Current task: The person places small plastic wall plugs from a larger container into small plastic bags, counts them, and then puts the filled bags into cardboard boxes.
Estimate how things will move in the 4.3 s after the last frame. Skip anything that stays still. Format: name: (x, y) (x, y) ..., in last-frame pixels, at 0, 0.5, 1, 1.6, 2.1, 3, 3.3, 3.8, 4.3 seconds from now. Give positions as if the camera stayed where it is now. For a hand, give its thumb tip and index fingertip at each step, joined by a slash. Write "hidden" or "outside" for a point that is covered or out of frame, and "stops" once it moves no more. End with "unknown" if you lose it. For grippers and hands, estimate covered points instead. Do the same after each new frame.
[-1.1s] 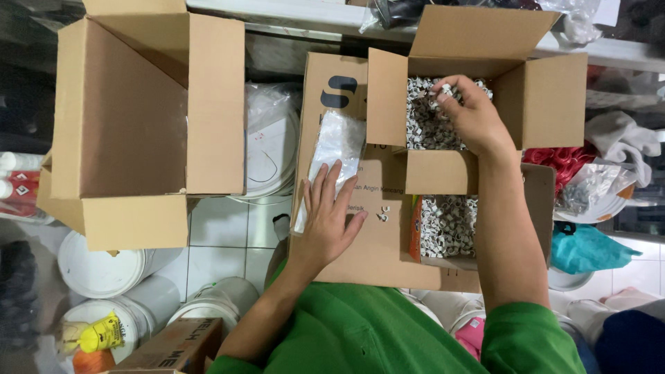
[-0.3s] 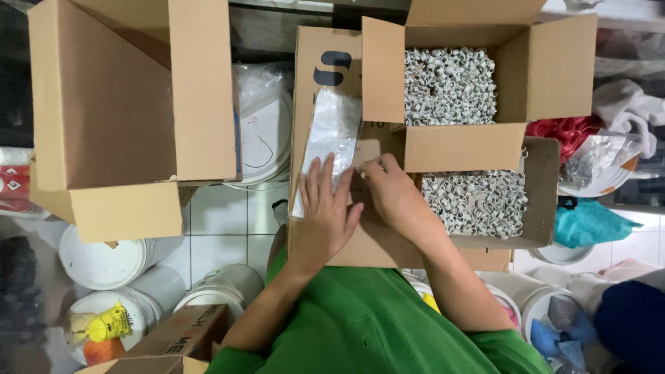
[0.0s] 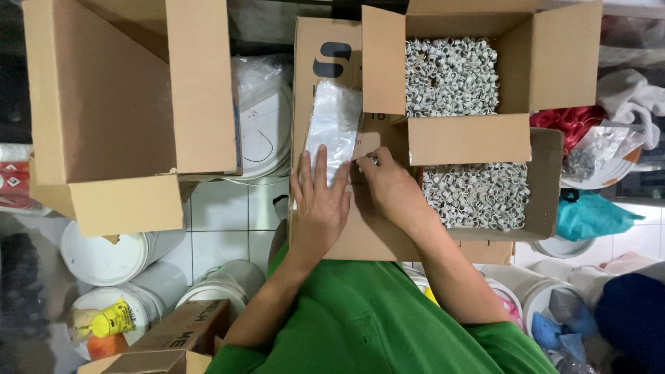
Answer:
handful of small white plastic plugs: (372, 160) (359, 175) (362, 180) (349, 173) (350, 175) stops
stack of clear plastic bags: (330, 139) (330, 139) (330, 139) (324, 140) (313, 161) (312, 166) stops
left hand: (346, 193)/(344, 161) (343, 194)/(342, 162) (337, 195)/(335, 163) (334, 199)/(337, 166) (321, 221)/(323, 187) (327, 223)/(323, 189) stops
right hand: (369, 183)/(361, 162) (369, 182)/(361, 157) (395, 200)/(384, 171) (357, 180)/(359, 169) (343, 154)/(345, 125) (328, 116)/(332, 114) (342, 120)/(330, 121) (339, 120)/(328, 116) (325, 126)/(322, 113)

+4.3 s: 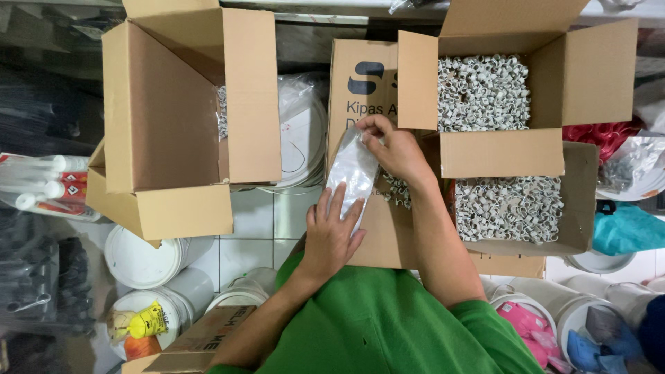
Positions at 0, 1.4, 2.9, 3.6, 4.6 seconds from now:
stack of clear plastic bags: (352, 178) (361, 141) stops
single clear plastic bag: hidden (382, 183) (353, 192) stops
left hand: (363, 232)/(360, 199) (323, 179)/(367, 173) (353, 203)/(327, 174) (351, 192)/(346, 189) (363, 207)/(354, 185)
right hand: (363, 138)/(361, 125) (421, 155)/(431, 153) (374, 189)/(380, 165) (360, 205)/(361, 179) (373, 201)/(358, 190)

